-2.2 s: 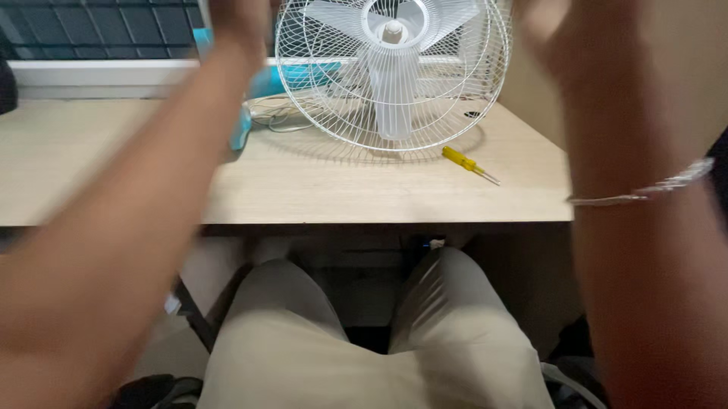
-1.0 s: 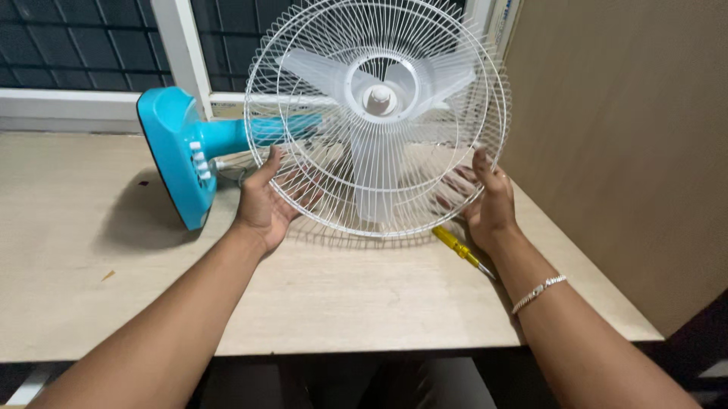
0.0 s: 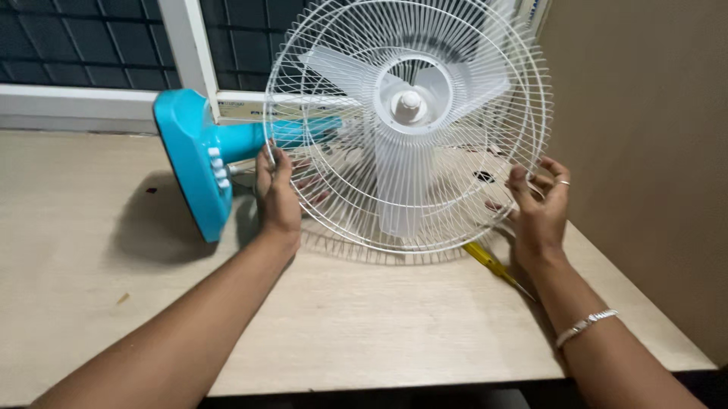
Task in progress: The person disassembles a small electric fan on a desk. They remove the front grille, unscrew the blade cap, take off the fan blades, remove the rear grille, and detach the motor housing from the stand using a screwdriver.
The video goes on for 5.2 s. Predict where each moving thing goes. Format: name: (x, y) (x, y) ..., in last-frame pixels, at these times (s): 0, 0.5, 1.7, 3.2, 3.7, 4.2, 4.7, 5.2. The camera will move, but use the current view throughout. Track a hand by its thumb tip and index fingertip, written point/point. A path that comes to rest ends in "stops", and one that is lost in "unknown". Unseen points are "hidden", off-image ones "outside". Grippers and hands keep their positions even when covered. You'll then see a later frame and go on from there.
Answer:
left hand: (284, 150)/(284, 136) (264, 153)/(296, 150) (289, 190)/(286, 202) (278, 190)/(285, 181) (286, 192)/(287, 181) (282, 196)/(280, 178) (282, 194)/(275, 185) (285, 192)/(281, 188)
right hand: (515, 169)/(540, 161) (521, 166)/(540, 164) (536, 164)/(527, 177) (524, 177)/(528, 184) (531, 174)/(522, 187) (533, 174)/(530, 188) (529, 177)/(533, 179) (519, 179)/(530, 177)

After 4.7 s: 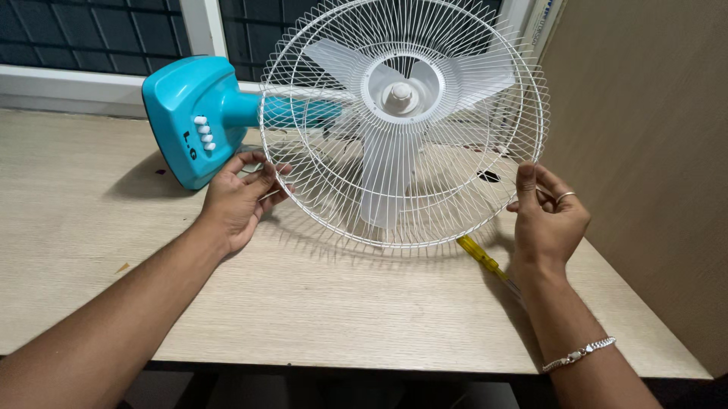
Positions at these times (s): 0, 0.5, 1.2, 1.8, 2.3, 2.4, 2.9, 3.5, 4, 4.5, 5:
white wire front grille: (402, 110) (402, 109) (405, 107) (408, 109) (407, 107) (407, 105) (405, 109) (417, 89) (431, 46) outside outside
turquoise desk fan with rear grille: (330, 114) (330, 115) (333, 111) (340, 115) (342, 115) (342, 115) (339, 117) (311, 116) stops
left hand: (274, 171)/(268, 161) (277, 168)/(274, 165) (281, 160)/(284, 165) (321, 175)/(285, 161) (376, 225)/(344, 166) (376, 240)/(346, 168) (376, 249)/(352, 194) (398, 240)/(402, 165) (390, 218)/(402, 137) outside outside
right hand: (522, 168)/(529, 172) (512, 169)/(526, 170) (515, 169)/(523, 172) (512, 174)/(525, 184) (500, 190)/(505, 199) (496, 195)/(500, 203) (467, 204)/(489, 201) (466, 185)/(503, 168) (490, 142)/(525, 130) (264, 116)/(260, 83) (23, 152)/(145, 82)

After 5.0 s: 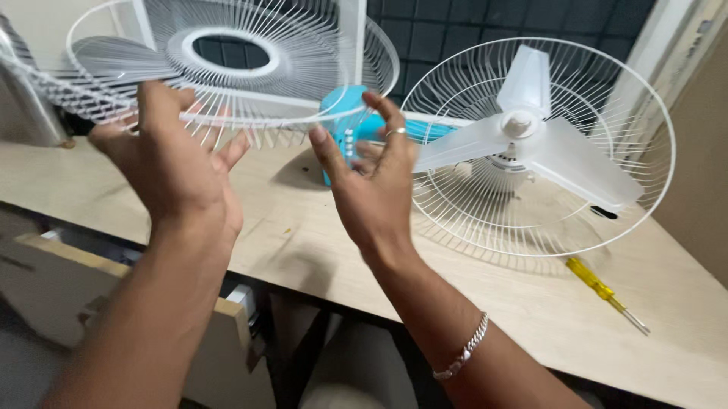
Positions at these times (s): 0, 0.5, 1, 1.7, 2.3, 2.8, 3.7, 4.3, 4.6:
white wire front grille: (210, 57) (177, 145) (205, 170) (229, 175) stops
turquoise desk fan with rear grille: (455, 136) (455, 136) (455, 136) (455, 136) (455, 136) (455, 136) (452, 144) (462, 151) (450, 150)
left hand: (171, 85)/(144, 101) (125, 176)/(100, 185) (146, 193)/(151, 228) (158, 190)/(130, 196) (417, 149)/(396, 151) (398, 144)/(368, 144) (405, 189)/(392, 178) (404, 192)/(393, 185) (396, 192)/(391, 189)
right hand: (311, 136)/(372, 100) (259, 171)/(272, 176) (259, 190)/(285, 189) (279, 190)/(285, 193) (481, 155)/(477, 154) (651, 190)/(694, 188) (662, 211)/(671, 205) (714, 245)/outside (636, 170)/(646, 169)

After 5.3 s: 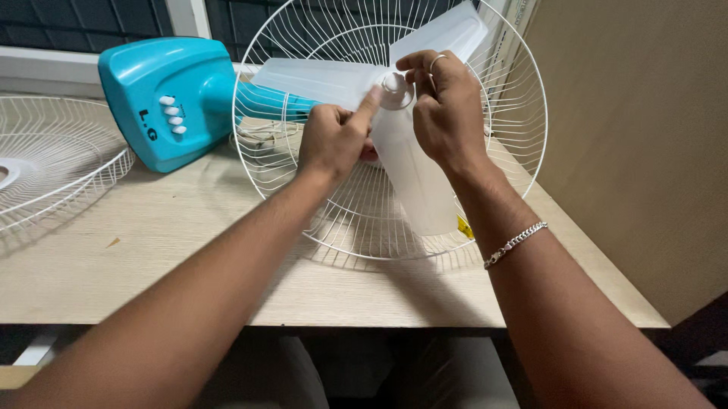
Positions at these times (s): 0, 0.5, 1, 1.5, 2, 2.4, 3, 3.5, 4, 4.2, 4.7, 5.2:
left hand: (368, 88)/(371, 133) (353, 101)/(375, 118) (355, 101)/(373, 116) (377, 118)/(377, 112) (377, 112)/(374, 107) (380, 119)/(374, 110) (383, 120)/(382, 116) (383, 120)/(380, 117) (381, 117)/(376, 112) (382, 118)/(376, 116) stops
right hand: (431, 85)/(405, 65) (414, 64)/(408, 70) (393, 68)/(406, 78) (376, 77)/(399, 72) (463, 39)/(429, 65) (394, 81)/(399, 63) (397, 92)/(374, 66) (396, 86)/(379, 72) (370, 95)/(384, 74) (374, 88)/(399, 64) (383, 64)/(417, 78) (377, 92)/(399, 62)

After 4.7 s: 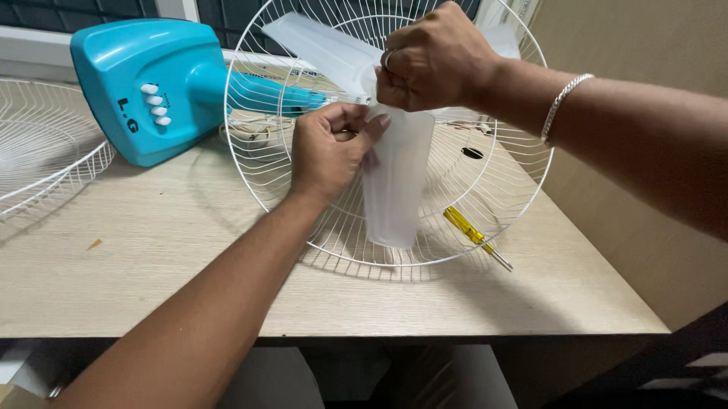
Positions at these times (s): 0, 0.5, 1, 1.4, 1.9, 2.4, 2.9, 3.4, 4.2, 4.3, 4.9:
translucent three-blade fan rotor: (389, 111) (392, 107) (387, 105) (390, 97) (394, 100) (394, 100) (389, 98) stops
right hand: (384, 61)/(419, 76) (377, 91)/(401, 59) (384, 90)/(389, 72) (384, 89)/(403, 73) (389, 93)/(414, 75) (384, 96)/(407, 65) (392, 97)/(404, 74) (391, 95)/(407, 85) (391, 109)/(403, 78) (394, 109)/(404, 77) (393, 109)/(396, 90)

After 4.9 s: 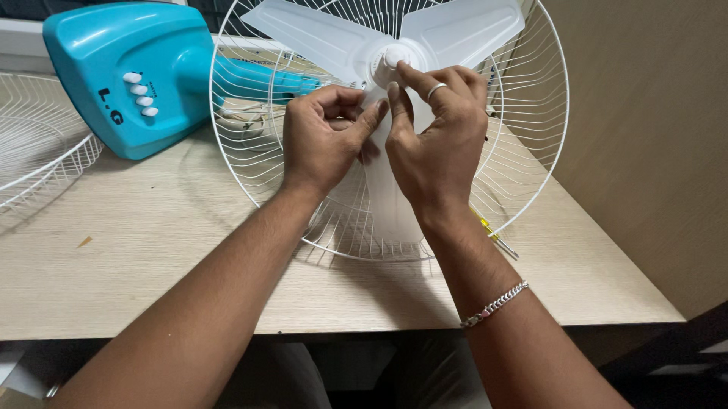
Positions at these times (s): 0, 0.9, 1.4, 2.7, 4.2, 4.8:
translucent three-blade fan rotor: (394, 74) (393, 64) (373, 73) (388, 77) stops
left hand: (380, 105)/(370, 101) (376, 104)/(376, 107) (378, 111)/(372, 113) (382, 112)/(372, 108) (384, 116)/(371, 110) (376, 114)/(373, 116)
right hand: (395, 90)/(399, 68) (377, 90)/(374, 65) (377, 66)/(359, 55) (390, 72)/(405, 50) (396, 91)/(404, 86) (365, 90)/(379, 63)

